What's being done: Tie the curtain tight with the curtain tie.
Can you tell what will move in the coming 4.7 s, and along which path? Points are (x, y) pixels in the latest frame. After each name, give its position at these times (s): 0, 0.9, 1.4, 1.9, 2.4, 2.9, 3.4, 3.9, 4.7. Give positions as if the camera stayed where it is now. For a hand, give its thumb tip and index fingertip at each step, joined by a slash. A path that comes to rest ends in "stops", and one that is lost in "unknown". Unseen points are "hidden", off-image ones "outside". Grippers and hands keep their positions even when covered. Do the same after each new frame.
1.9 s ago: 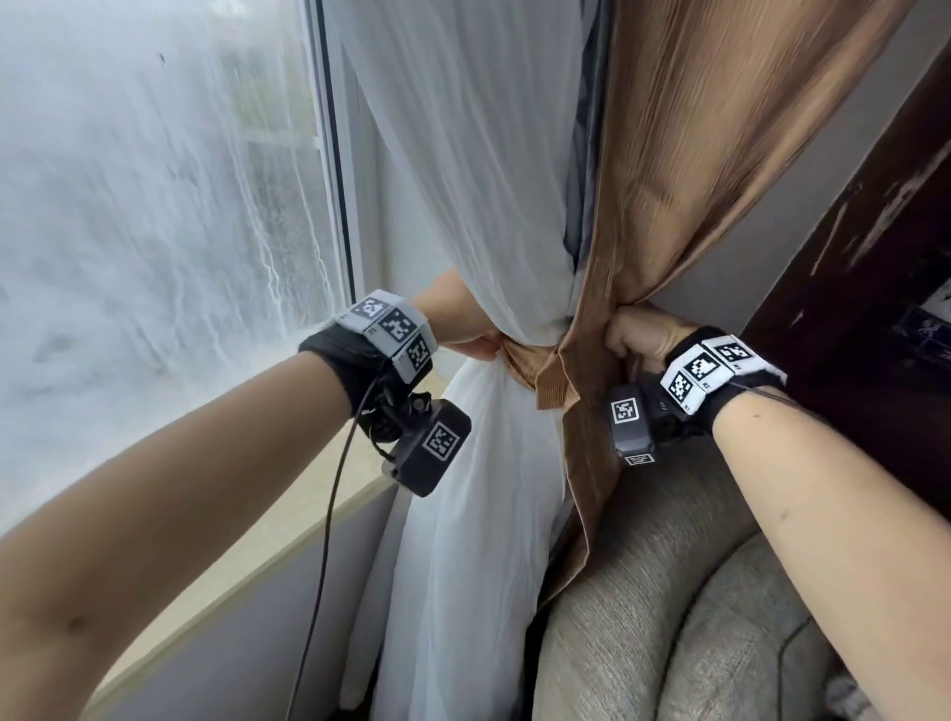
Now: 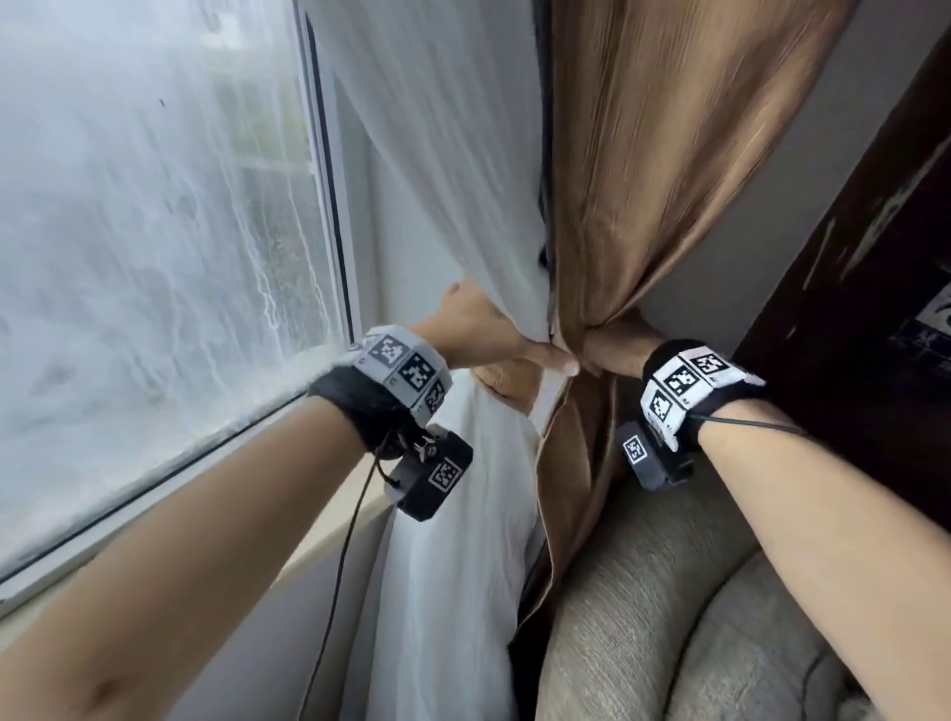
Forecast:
brown curtain with white sheer: (553, 297) (584, 296) (589, 295) (584, 290) (585, 283) (580, 278) stops
brown curtain tie: (513, 384) (535, 368) (531, 369) (530, 362) (569, 362) (562, 361) (549, 357) (549, 346) (558, 340)
left hand: (586, 371)/(558, 278) (603, 295)/(572, 274) (585, 315)/(558, 264) (580, 316)/(551, 270) (574, 303)/(527, 244) (574, 303)/(532, 255) (568, 299)/(518, 253) (597, 289)/(529, 243) (576, 314)/(516, 257)
right hand: (570, 352)/(575, 354) (607, 372)/(611, 370) (622, 387)/(629, 380) (639, 317)/(636, 312) (602, 333)/(616, 303) (569, 375)/(573, 352) (552, 362)/(560, 356) (551, 330)/(577, 356) (570, 352)/(602, 334)

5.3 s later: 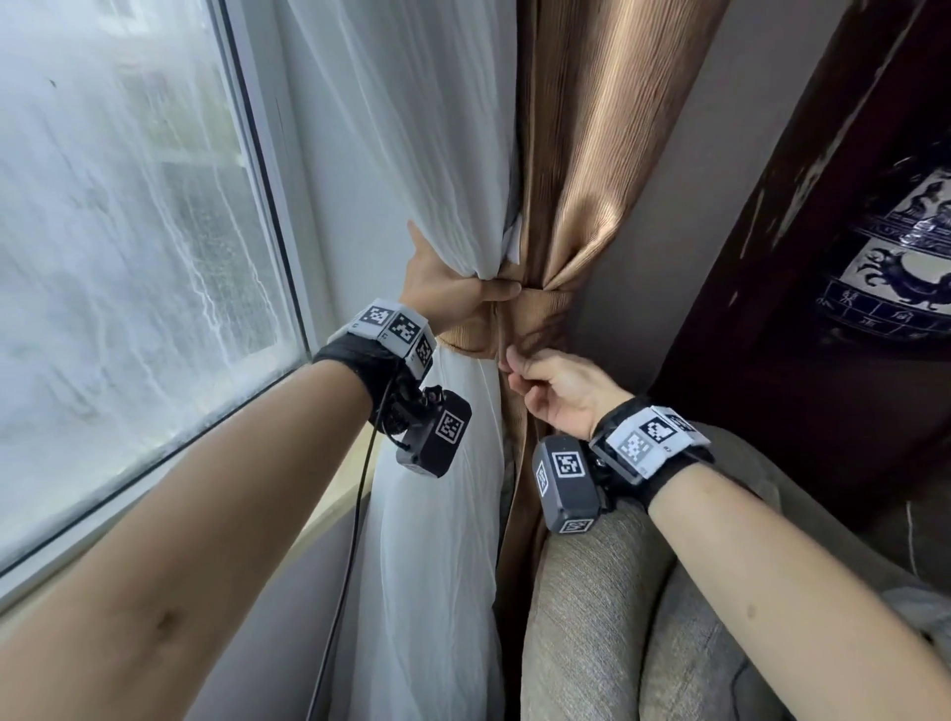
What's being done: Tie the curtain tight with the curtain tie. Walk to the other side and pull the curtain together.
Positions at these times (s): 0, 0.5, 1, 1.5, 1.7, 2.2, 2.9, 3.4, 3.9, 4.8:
brown curtain with white sheer: (517, 260) (517, 266) (520, 275) (522, 277) (521, 277) (517, 285) (517, 285) hidden hidden hidden
brown curtain tie: (508, 321) (506, 327) (526, 321) (528, 326) (526, 323) (507, 340) hidden hidden hidden hidden
left hand: (522, 285)/(456, 243) (528, 306)/(480, 248) (519, 324)/(470, 283) (526, 328)/(472, 293) (527, 334)/(460, 297) (480, 384)/(444, 368) unknown
right hand: (506, 350)/(511, 355) (485, 345)/(503, 365) (566, 326)/(548, 333) (563, 350)/(564, 344) (570, 343)/(566, 345) (577, 329)/(560, 339) unknown

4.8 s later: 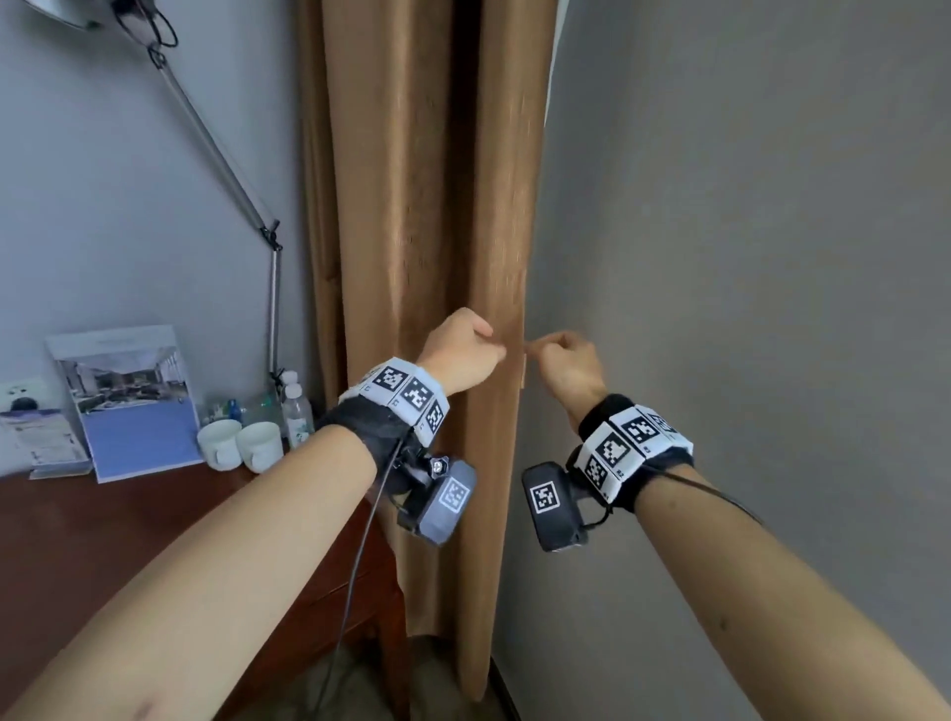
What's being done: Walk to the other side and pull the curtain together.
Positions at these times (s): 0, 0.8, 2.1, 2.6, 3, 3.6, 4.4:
brown curtain with white sheer: (438, 290) (442, 246) (425, 244) (427, 248) (423, 246) (399, 248) (415, 246)
left hand: (506, 350)/(495, 332) (454, 235)/(457, 250) (431, 227)/(377, 182) (422, 218)/(401, 209) (419, 215)/(383, 206) (411, 229)/(406, 222) (425, 242)/(421, 233)
right hand: (526, 344)/(526, 345) (453, 270)/(450, 270) (444, 250)/(455, 249) (414, 287)/(422, 262) (447, 226)/(515, 212) (406, 255)/(415, 235) (448, 261)/(445, 255)

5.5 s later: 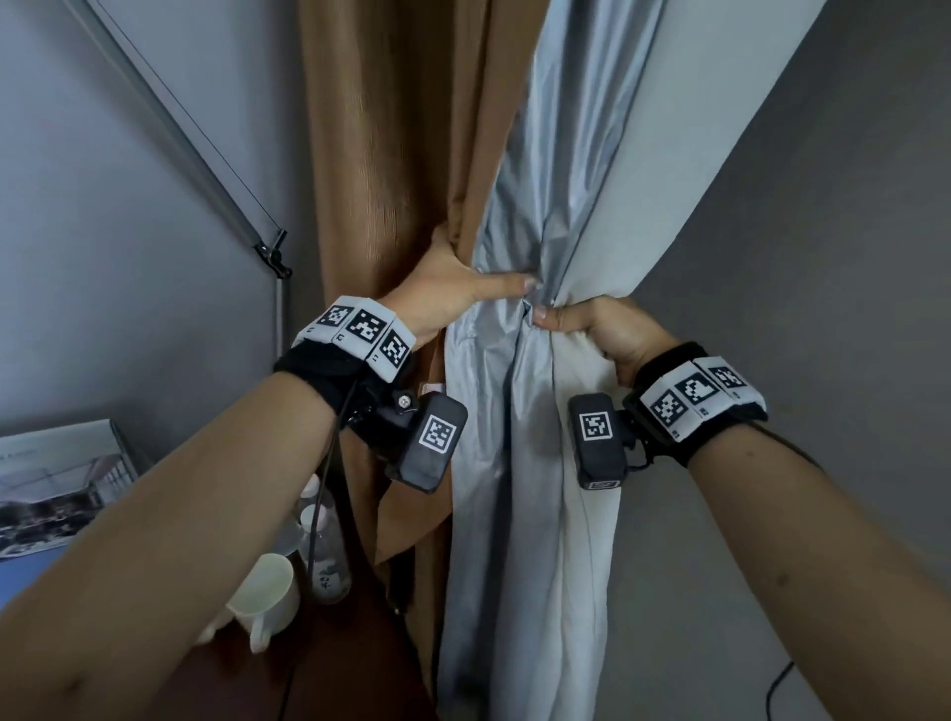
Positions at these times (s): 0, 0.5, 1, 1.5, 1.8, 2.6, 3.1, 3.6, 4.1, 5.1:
brown curtain with white sheer: (498, 297) (488, 274) (490, 275) (498, 277) (490, 264) (492, 267) (497, 271) (496, 269) (498, 271) (491, 288)
left hand: (538, 288)/(489, 240) (503, 270)/(484, 244) (519, 265)/(475, 240) (529, 288)/(466, 248) (510, 278)/(502, 257) (528, 274)/(422, 223) (524, 302)/(515, 268) (532, 289)/(505, 258) (527, 290)/(513, 261) (533, 322)/(505, 277)
right hand: (523, 319)/(523, 303) (479, 289)/(517, 268) (503, 296)/(508, 266) (519, 309)/(509, 290) (495, 293)/(501, 271) (513, 299)/(508, 282) (517, 305)/(511, 281) (522, 294)/(519, 286) (523, 296)/(514, 284) (514, 298)/(521, 287)

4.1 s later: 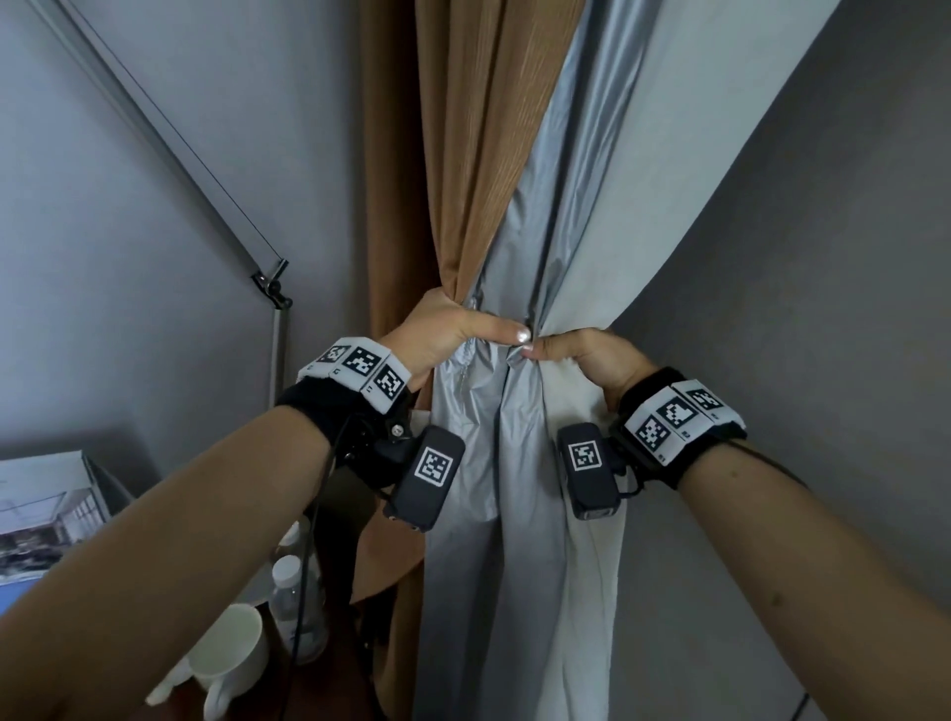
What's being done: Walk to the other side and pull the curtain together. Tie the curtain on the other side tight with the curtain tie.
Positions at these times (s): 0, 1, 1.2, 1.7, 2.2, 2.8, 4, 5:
brown curtain with white sheer: (498, 320) (489, 338) (495, 337) (510, 336) (490, 329) (503, 332) (515, 336) (501, 331)
left hand: (526, 345)/(516, 308) (530, 383)/(507, 325) (512, 378)/(503, 351) (537, 367)/(532, 318) (524, 352)/(521, 342) (522, 367)/(521, 329) (535, 365)/(533, 339) (525, 359)/(516, 327)
right hand: (524, 349)/(515, 335) (512, 352)/(524, 338) (531, 355)/(525, 336) (505, 343)/(510, 327) (492, 342)/(496, 332) (510, 345)/(506, 328) (521, 347)/(517, 337) (497, 339)/(501, 333)

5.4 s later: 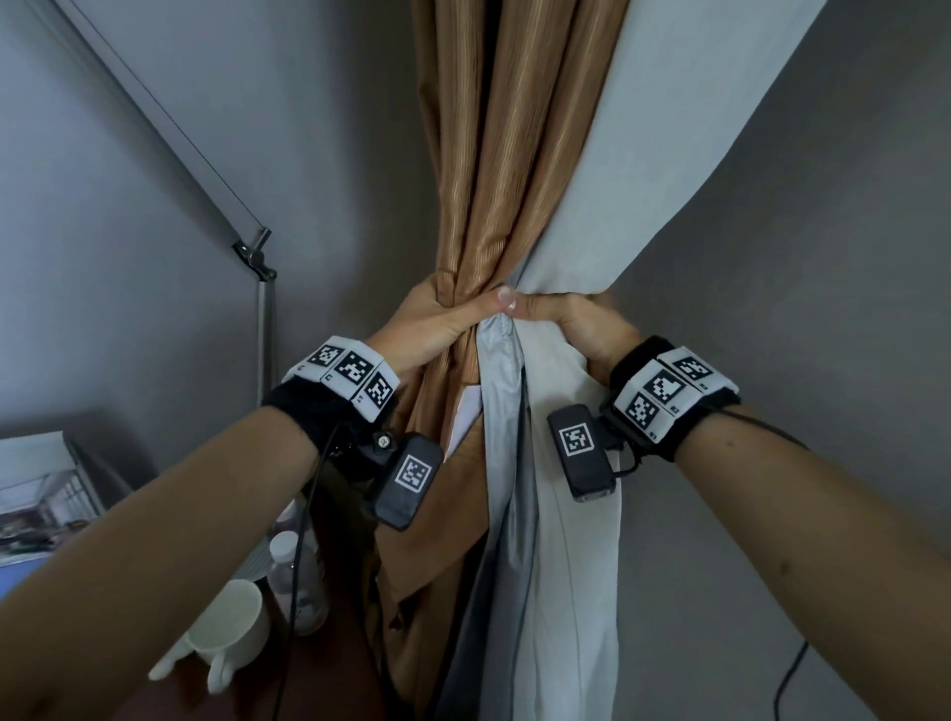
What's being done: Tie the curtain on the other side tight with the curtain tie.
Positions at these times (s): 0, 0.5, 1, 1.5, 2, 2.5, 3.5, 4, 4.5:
brown curtain with white sheer: (502, 297) (506, 298) (509, 288) (509, 285) (514, 281) (506, 295) (520, 294) stops
brown curtain tie: (438, 520) (438, 520) (436, 517) (390, 431) (440, 532) (445, 541) (445, 541) (489, 552) (556, 563)
left hand: (506, 292)/(506, 288) (501, 321)/(444, 299) (506, 460)/(466, 397) (455, 364)/(404, 382) (509, 340)/(526, 324) (542, 318)/(487, 258) (547, 325)/(534, 289) (554, 309)/(530, 282) (558, 306)/(519, 283)
right hand: (492, 297)/(506, 283) (504, 302)/(517, 280) (505, 284)/(529, 275) (504, 285)/(526, 267) (505, 300)/(519, 283) (501, 314)/(510, 290) (518, 284)/(525, 279) (497, 370)/(572, 341) (545, 387)/(569, 367)

